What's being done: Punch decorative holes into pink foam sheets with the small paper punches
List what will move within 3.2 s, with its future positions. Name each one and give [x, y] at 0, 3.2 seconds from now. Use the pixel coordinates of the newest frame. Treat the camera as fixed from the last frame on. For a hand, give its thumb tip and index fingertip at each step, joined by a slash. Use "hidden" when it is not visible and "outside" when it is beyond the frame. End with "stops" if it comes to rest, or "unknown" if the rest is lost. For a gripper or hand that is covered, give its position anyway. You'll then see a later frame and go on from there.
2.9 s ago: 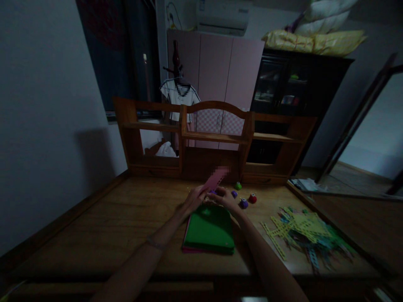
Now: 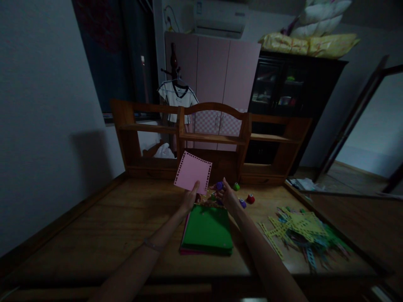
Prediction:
left hand: [199, 182]/[201, 197] [207, 191]/[207, 199]
right hand: [224, 179]/[217, 188] [218, 185]/[216, 192]

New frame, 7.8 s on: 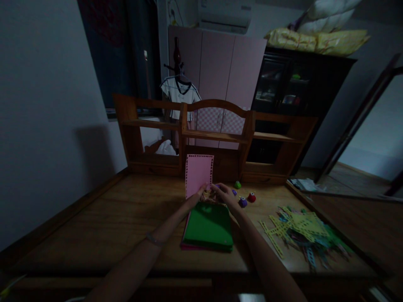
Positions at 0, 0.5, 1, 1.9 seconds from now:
small purple paper punch: [214, 188] [222, 186] stops
left hand: [208, 183]/[215, 190] [206, 183]/[209, 194] stops
right hand: [214, 187]/[212, 189] [226, 179]/[220, 188] stops

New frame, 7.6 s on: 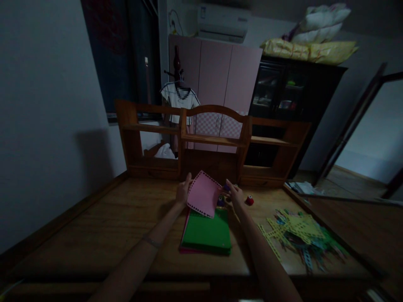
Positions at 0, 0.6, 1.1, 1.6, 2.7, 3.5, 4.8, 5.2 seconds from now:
pink foam sheet with punched border: [204, 194] [196, 181] [195, 179] [202, 183] [205, 185] stops
small purple paper punch: [227, 189] [242, 186] [235, 191] hidden hidden hidden hidden hidden
left hand: [189, 177]/[197, 185] [194, 180]/[193, 181] [195, 183]/[196, 182] [201, 186]/[200, 184] [201, 186]/[200, 186] stops
right hand: [229, 182]/[226, 187] [241, 181]/[239, 181] [234, 187]/[238, 188] [236, 188]/[239, 190] [237, 192]/[241, 192] stops

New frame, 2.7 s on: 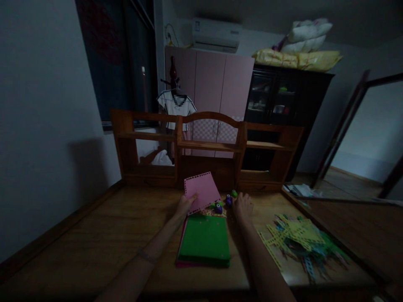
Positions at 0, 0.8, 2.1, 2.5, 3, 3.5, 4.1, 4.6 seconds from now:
pink foam sheet with punched border: [202, 192] [202, 192] [203, 192] [204, 193] [205, 194] [205, 194] [194, 189] [197, 190]
right hand: [235, 198]/[240, 198] [234, 198]/[240, 198] [234, 197]/[239, 199] [234, 197]/[239, 199] [233, 197]/[239, 199] [234, 197]/[239, 199] [216, 196]/[213, 191] [214, 199]/[212, 196]

